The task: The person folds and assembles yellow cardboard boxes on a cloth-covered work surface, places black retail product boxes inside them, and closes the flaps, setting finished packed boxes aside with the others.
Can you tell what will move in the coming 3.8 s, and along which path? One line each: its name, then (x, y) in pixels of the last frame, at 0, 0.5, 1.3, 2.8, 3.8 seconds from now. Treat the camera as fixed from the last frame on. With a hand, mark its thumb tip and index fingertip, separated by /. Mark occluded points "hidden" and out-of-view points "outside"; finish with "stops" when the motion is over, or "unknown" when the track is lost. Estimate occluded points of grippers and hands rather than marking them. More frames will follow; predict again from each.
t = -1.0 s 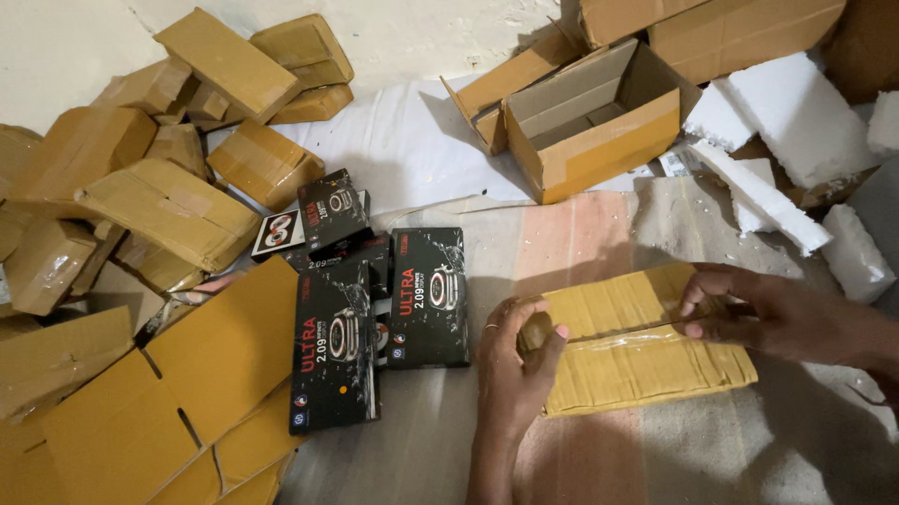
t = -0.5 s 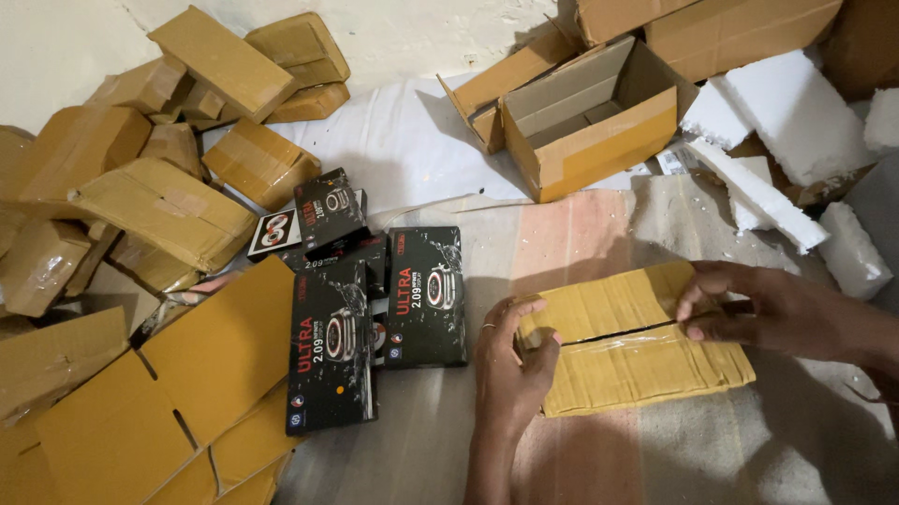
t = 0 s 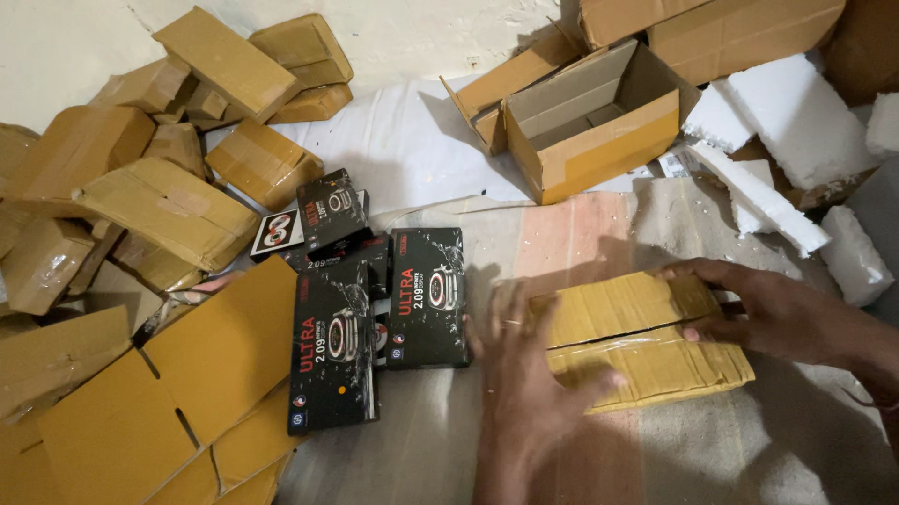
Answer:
small yellow cardboard box: (632, 341) (629, 336) (622, 351) (623, 387) (626, 382)
left hand: (617, 377)/(552, 299) (671, 418)/(569, 294) (690, 424)/(602, 283) (703, 471)/(602, 333) (698, 474)/(593, 324)
right hand: (680, 331)/(671, 279) (674, 327)/(658, 273) (628, 324)/(618, 270) (657, 381)/(665, 298) (671, 361)/(693, 292)

